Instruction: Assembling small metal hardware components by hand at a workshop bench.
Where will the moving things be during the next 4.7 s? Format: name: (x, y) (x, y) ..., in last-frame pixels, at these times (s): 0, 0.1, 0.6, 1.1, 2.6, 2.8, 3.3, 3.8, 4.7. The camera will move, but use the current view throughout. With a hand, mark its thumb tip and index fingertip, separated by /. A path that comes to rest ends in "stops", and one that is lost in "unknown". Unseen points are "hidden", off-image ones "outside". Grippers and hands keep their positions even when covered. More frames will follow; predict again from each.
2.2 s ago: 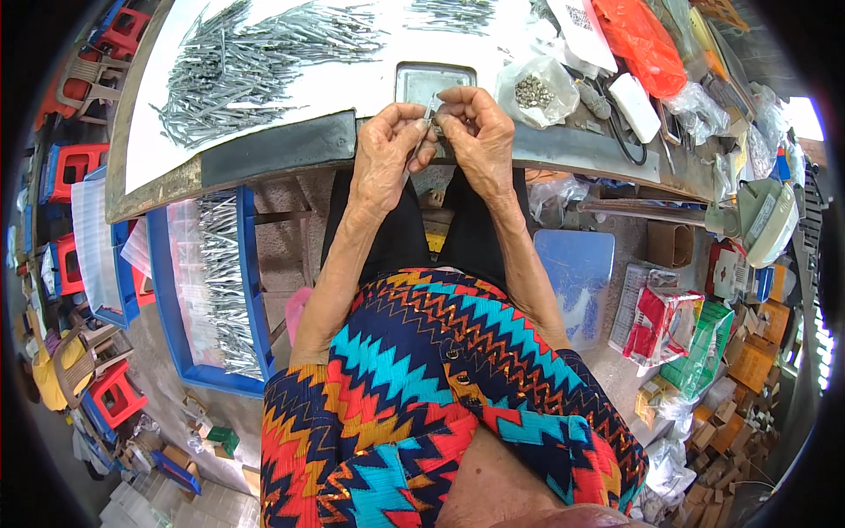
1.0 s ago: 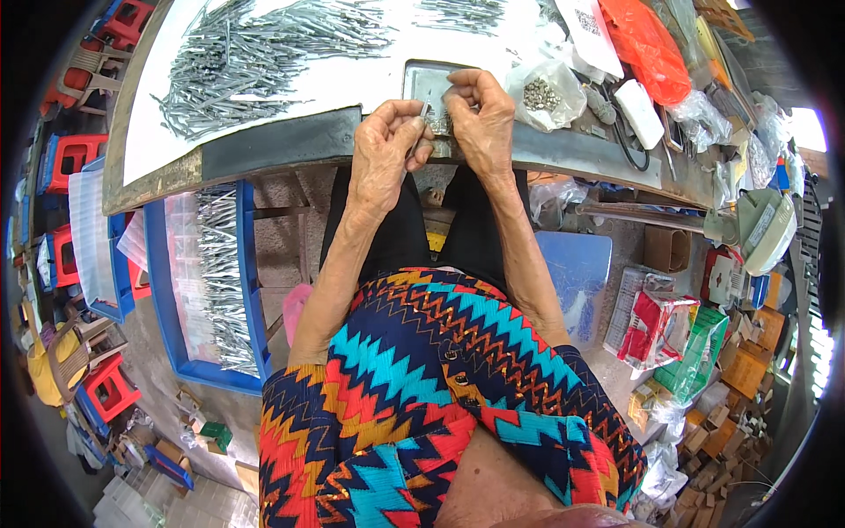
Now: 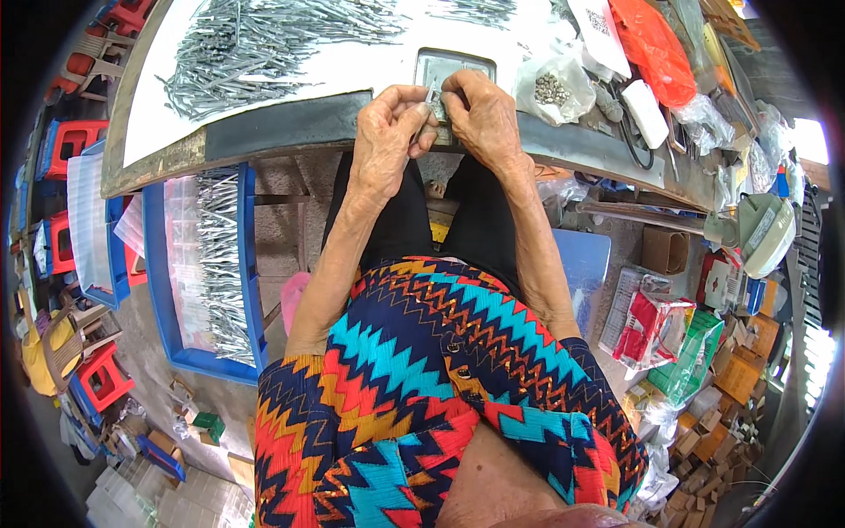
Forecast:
slim grey metal rod: (430, 95) (429, 95) (427, 98) (427, 100) (439, 97) (436, 103) (442, 108) (449, 123) (441, 129)
left hand: (426, 106)/(429, 97) (424, 106)/(428, 97) (420, 106)/(427, 96) (422, 110)/(427, 101) (436, 107)/(441, 99) (443, 115)/(444, 104) (450, 124)/(452, 113) (455, 137)/(460, 124) (447, 145)/(459, 130)
right hand: (449, 93)/(451, 88) (446, 96)/(450, 90) (448, 95)/(455, 93) (463, 111)/(464, 96) (461, 117)/(466, 118) (453, 135)/(461, 134) (458, 138)/(463, 140) (463, 151)/(463, 151) (479, 136)/(476, 137)

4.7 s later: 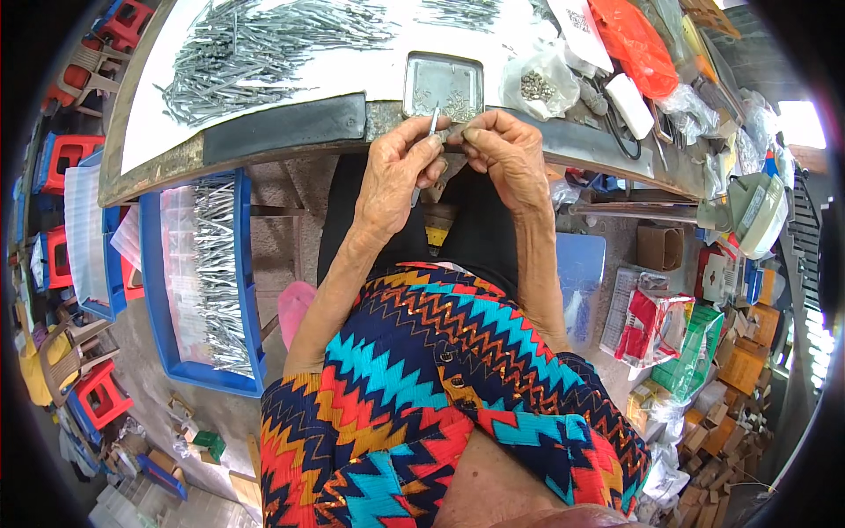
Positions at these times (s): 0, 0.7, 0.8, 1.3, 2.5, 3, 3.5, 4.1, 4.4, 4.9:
slim grey metal rod: (433, 125) (441, 119) (441, 119) (445, 124) (443, 128) (444, 118) (441, 113) (450, 109) (448, 111) (450, 119)
tiny metal fitting: hidden hidden hidden hidden hidden hidden (526, 96) (452, 110) stops
left hand: (440, 140)/(450, 127) (441, 130)/(451, 118) (441, 131)/(450, 120) (444, 137)/(449, 131) (447, 138)/(449, 131) (439, 127)/(447, 108) (443, 119)/(453, 105) (442, 118)/(450, 105) (440, 122)/(448, 108) (443, 126)/(451, 115)
right hand: (470, 132)/(467, 133) (464, 113)/(462, 109) (460, 115)/(456, 111) (462, 121)/(460, 114) (540, 97)/(538, 93) (529, 93)/(534, 91) (529, 98)/(532, 97) (458, 119)/(460, 112) (455, 119)/(457, 113) (461, 121)/(465, 113)

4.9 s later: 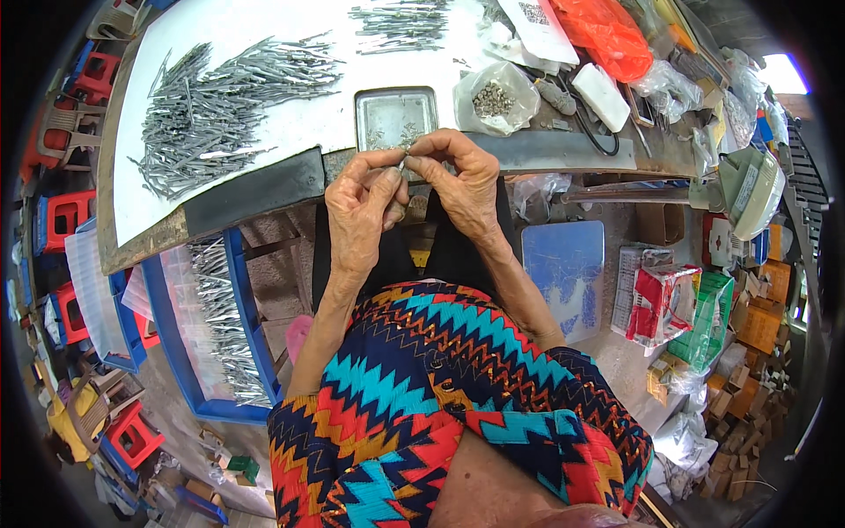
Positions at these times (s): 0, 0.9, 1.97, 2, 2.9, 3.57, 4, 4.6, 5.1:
slim grey metal rod: (401, 162) (405, 161) (407, 156) (407, 157) (411, 159) (414, 160) (418, 157) (412, 152) (418, 159)
tiny metal fitting: (405, 156) (411, 151) (411, 147) (411, 147) (417, 146) (421, 143) (424, 136) hidden hidden
left hand: (395, 173)/(402, 158) (395, 172)/(401, 160) (401, 169)/(407, 155) (401, 170)/(408, 155) (408, 169)/(413, 153) (413, 170)/(415, 153) (416, 165)/(421, 151) (410, 168)/(415, 153) (405, 170)/(413, 155)
right hand: (414, 160)/(416, 152) (413, 162)/(419, 144) (420, 153)/(422, 142) (421, 152)/(422, 142) (426, 152)/(428, 143) (426, 151)/(428, 141) (426, 145)/(430, 135) (432, 136)/(428, 127) (433, 134)/(425, 124)

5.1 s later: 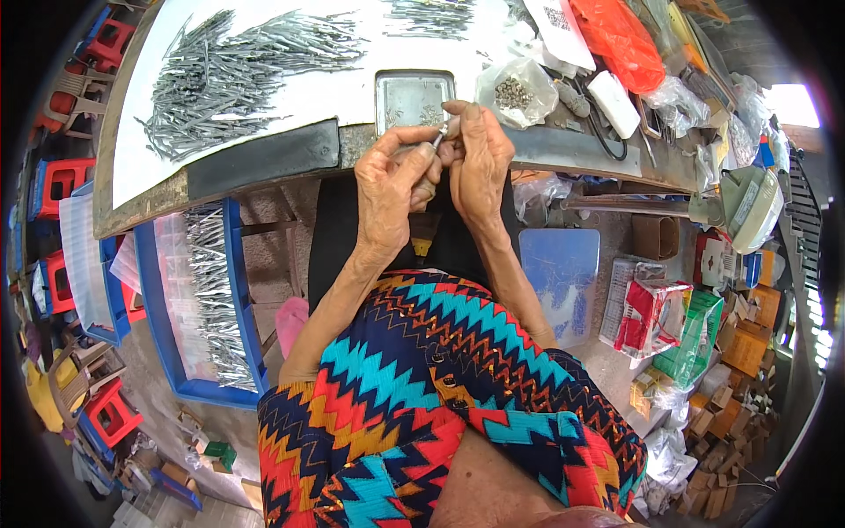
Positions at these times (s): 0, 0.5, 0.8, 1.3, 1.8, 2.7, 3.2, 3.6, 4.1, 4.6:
slim grey metal rod: (438, 139) (434, 140) (418, 138) (427, 139) (436, 139) (437, 151) (395, 148) (390, 150) (384, 151) hidden
left hand: (425, 147)/(433, 135) (429, 148)/(435, 135) (422, 147)/(426, 133) (425, 152)/(426, 140) (430, 155)/(431, 142) (436, 162)/(439, 154) (394, 160)/(395, 148) unknown
right hand: (456, 116)/(448, 106) (453, 115)/(441, 109) (442, 130)/(445, 109) (439, 132)/(448, 108) (444, 127)/(451, 109) (448, 133)/(451, 118) (437, 93)/(437, 85) (432, 85)/(437, 81) (431, 85)/(440, 80) (433, 85)/(433, 84)

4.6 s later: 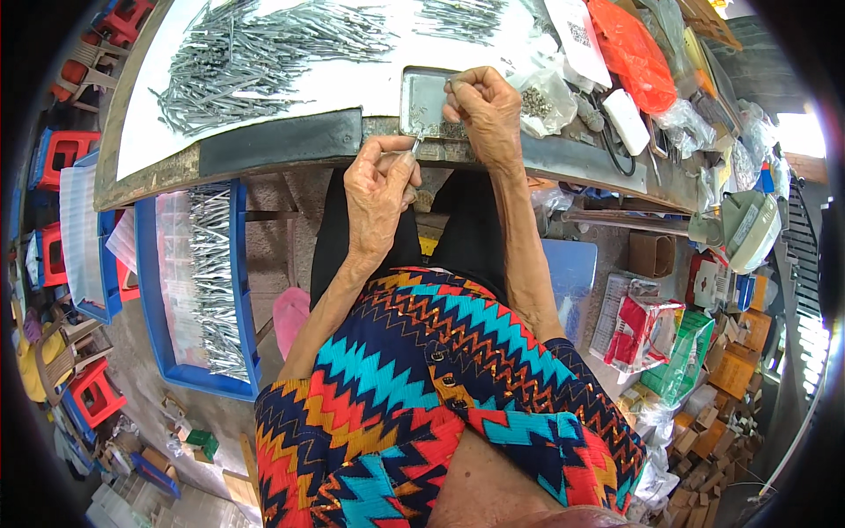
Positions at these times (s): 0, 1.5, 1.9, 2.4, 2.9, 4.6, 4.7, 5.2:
slim grey metal rod: hidden (420, 152) (420, 154) (421, 154) (427, 150) (456, 79) (448, 46) (462, 24)
right hand: (458, 86)/(458, 84) (523, 43)/(516, 37) (519, 49)/(517, 47) (539, 46)/(535, 41) (528, 121)/(526, 110) (471, 154)/(467, 163) (462, 182)/(463, 187) (457, 240)/(460, 243)

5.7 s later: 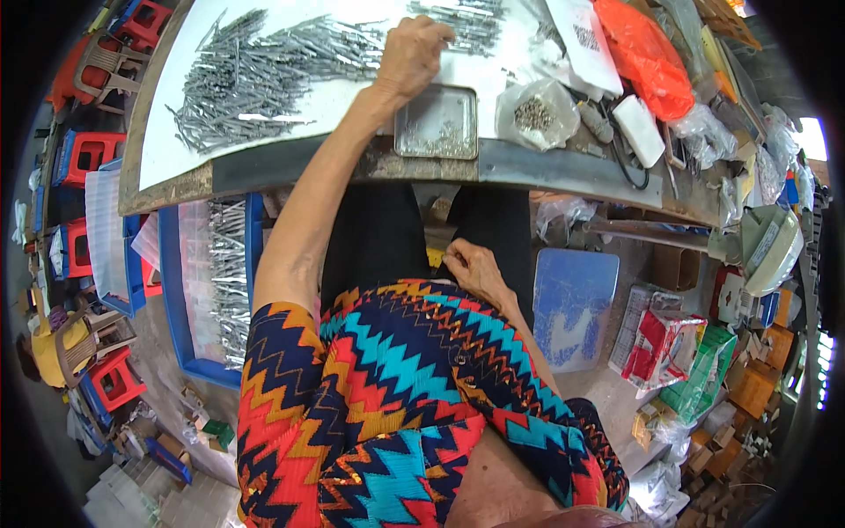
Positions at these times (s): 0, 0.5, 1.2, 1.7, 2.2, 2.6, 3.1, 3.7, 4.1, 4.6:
left hand: (439, 42)/(447, 39) (353, 112)/(362, 104) (356, 76)/(373, 54) (350, 82)/(363, 61) (333, 89)/(348, 74) (322, 92)/(345, 76) (341, 55)/(357, 46) (331, 62)/(348, 51) (331, 66)/(351, 54) (332, 70)/(351, 56)

